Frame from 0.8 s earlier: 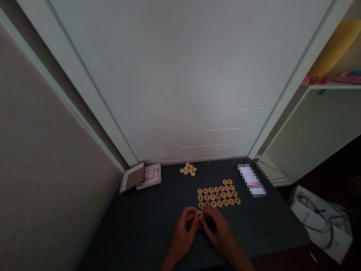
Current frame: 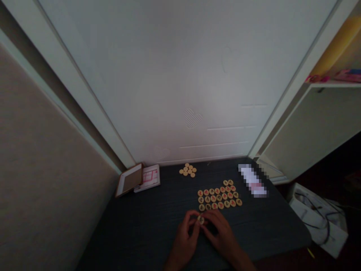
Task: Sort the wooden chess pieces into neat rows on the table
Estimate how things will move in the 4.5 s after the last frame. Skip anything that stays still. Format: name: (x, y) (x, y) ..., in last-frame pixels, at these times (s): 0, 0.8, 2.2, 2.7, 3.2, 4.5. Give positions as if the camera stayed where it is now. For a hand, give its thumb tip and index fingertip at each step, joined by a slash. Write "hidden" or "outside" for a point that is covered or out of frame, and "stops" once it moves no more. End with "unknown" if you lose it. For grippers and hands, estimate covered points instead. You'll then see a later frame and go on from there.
round wooden chess piece with dark character: (201, 220) (201, 221) (200, 221) (200, 222) (207, 209) (218, 178)
left hand: (201, 221)/(202, 217) (202, 222)/(201, 217) (202, 222)/(200, 219) (202, 221)/(200, 219) (208, 213)/(208, 207) (220, 181)/(220, 178)
right hand: (204, 227)/(200, 218) (205, 227)/(200, 217) (204, 228)/(200, 217) (204, 228)/(199, 218) (209, 216)/(206, 205) (235, 184)/(230, 180)

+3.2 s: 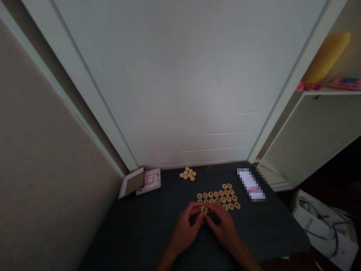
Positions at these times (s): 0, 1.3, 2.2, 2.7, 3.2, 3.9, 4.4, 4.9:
round wooden chess piece with dark character: (204, 210) (216, 181) (220, 185) stops
round wooden chess piece with red character: (192, 178) (192, 178) (192, 178) (192, 178) (192, 178) (184, 198) (198, 222) (201, 222)
left hand: (205, 214)/(205, 208) (218, 184)/(218, 182) (220, 185)/(221, 186) (221, 183)/(220, 183) (188, 182)/(191, 178) (185, 202)/(186, 199) (200, 224)/(200, 218) (201, 224)/(202, 223)
right hand: (207, 217)/(203, 207) (233, 188)/(228, 184) (233, 188)/(226, 185) (236, 187)/(229, 185) (240, 185)/(232, 185) (226, 196)/(221, 195) (203, 229)/(198, 221) (203, 228)/(201, 223)

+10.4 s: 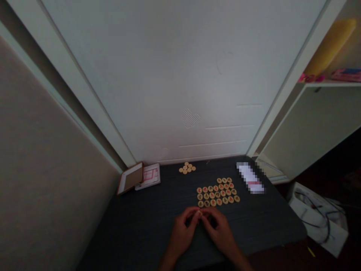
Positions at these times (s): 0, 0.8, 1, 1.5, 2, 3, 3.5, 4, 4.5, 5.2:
round wooden chess piece with red character: (199, 214) (202, 215) (201, 213) (206, 181) (214, 179) stops
left hand: (200, 214)/(202, 211) (203, 217)/(205, 212) (203, 217)/(203, 211) (209, 182)/(207, 181) (215, 180)/(214, 179) (219, 180)/(220, 178) (219, 179)/(219, 178) (219, 179)/(218, 178) (199, 170)/(200, 171) (181, 173)/(182, 170)
right hand: (203, 217)/(199, 214) (205, 213)/(203, 214) (206, 214)/(202, 213) (227, 213)/(223, 209) (231, 209)/(227, 208) stops

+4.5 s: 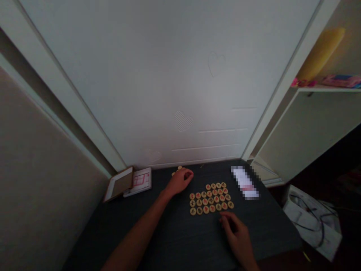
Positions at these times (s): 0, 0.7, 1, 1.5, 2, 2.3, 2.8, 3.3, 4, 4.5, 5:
round wooden chess piece with dark character: (173, 174) (171, 175) (185, 209) (188, 230) (188, 227) stops
left hand: (192, 176)/(194, 176) (173, 179)/(175, 175) (185, 212)/(185, 206) (187, 230)/(189, 223) (187, 232)/(188, 227) (189, 234)/(190, 226) (192, 235)/(193, 226) (194, 236)/(195, 227) (195, 236)/(195, 228) (192, 235)/(194, 227) (191, 234)/(193, 226)
right hand: (223, 219)/(220, 216) (223, 220)/(220, 216) (201, 228)/(199, 218) (192, 233)/(189, 229) (189, 234)/(188, 225) (192, 231)/(191, 227) stops

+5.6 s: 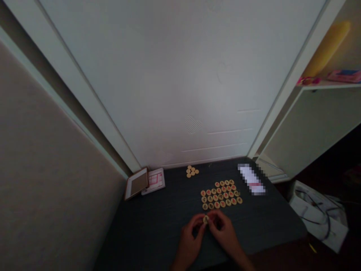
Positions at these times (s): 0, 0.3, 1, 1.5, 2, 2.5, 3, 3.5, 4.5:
round wooden chess piece with dark character: (206, 219) (207, 219) (205, 220) (204, 218) (204, 219) (207, 220) (211, 221) (216, 211) (212, 183)
left hand: (206, 225)/(208, 218) (207, 226)/(208, 219) (206, 225)/(207, 218) (205, 220)/(205, 218) (206, 224)/(205, 217) (208, 224)/(208, 218) (213, 226)/(215, 219) (218, 208)/(218, 209) (213, 183)/(214, 182)
right hand: (207, 220)/(207, 219) (207, 220)/(207, 221) (208, 218)/(207, 219) (206, 220)/(206, 221) (207, 219)/(205, 218) (209, 218)/(206, 219) (213, 219)/(212, 221) (222, 212)/(217, 210) (239, 207)/(238, 198)

